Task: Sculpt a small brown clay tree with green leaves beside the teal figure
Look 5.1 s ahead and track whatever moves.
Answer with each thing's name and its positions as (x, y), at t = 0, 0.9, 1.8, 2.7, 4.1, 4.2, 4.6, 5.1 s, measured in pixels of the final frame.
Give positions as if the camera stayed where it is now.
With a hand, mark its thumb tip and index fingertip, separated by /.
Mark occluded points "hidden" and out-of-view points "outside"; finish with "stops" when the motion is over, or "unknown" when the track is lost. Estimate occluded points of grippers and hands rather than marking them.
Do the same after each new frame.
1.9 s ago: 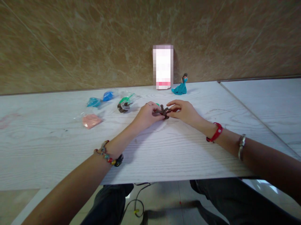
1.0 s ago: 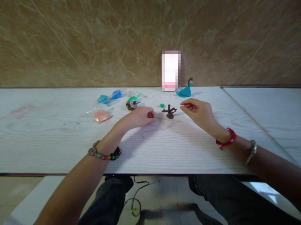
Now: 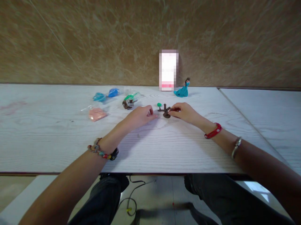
small brown clay lump: hidden (152, 117) (159, 125) (163, 127) (168, 121) (165, 121) (157, 121) (148, 120)
left hand: (158, 117)/(152, 116) (153, 120)/(148, 121) (160, 123)/(159, 121) (149, 114)/(148, 116) (169, 124)/(167, 126) (169, 123)/(166, 127) (169, 122)/(165, 126) (149, 119)/(145, 122)
right hand: (168, 112)/(169, 115) (179, 121)/(179, 123) (162, 130)/(163, 125) (163, 129)/(160, 128) (168, 122)/(164, 124) (167, 123)/(165, 123) (168, 122)/(167, 124) (171, 120)/(174, 125)

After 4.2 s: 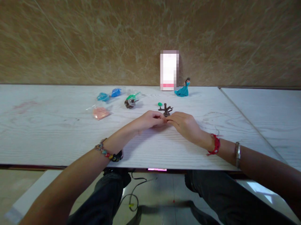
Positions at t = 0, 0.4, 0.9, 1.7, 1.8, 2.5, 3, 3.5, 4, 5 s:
small brown clay lump: (165, 120) (157, 119) (148, 119) stops
tiny brown clay twig: hidden hidden (169, 120) hidden hidden (174, 130) (175, 123) (181, 121) (179, 125) (182, 122)
left hand: (168, 122)/(165, 125) (168, 121)/(165, 124) (150, 118)/(146, 120) (151, 109)/(144, 113) stops
right hand: (167, 121)/(165, 122) (168, 121)/(167, 122) (170, 119)/(173, 124) (170, 130)/(169, 131) (172, 129)/(169, 131) (176, 126)/(175, 129) (178, 124)/(176, 127) (180, 123)/(178, 126) (179, 122)/(177, 124) (186, 128)/(178, 122)

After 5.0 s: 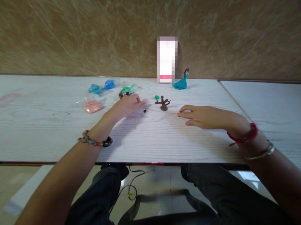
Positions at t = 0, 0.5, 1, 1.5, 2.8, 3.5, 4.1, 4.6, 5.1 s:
tiny brown clay twig: (179, 116) (175, 116) (175, 116) (175, 116) (170, 102) (155, 100) stops
left hand: (145, 103)/(140, 104) (146, 103)/(140, 104) (145, 103)/(140, 104) (146, 104)/(140, 104) (142, 89)/(142, 95) (154, 102)/(155, 103) (152, 101)/(152, 102) stops
right hand: (183, 122)/(175, 116) (183, 127)/(177, 115) (182, 128)/(176, 116) (181, 126)/(174, 114) (173, 102)/(170, 104) (159, 99)/(157, 100) (162, 98)/(159, 91) (162, 99)/(159, 92) (157, 103)/(155, 100)

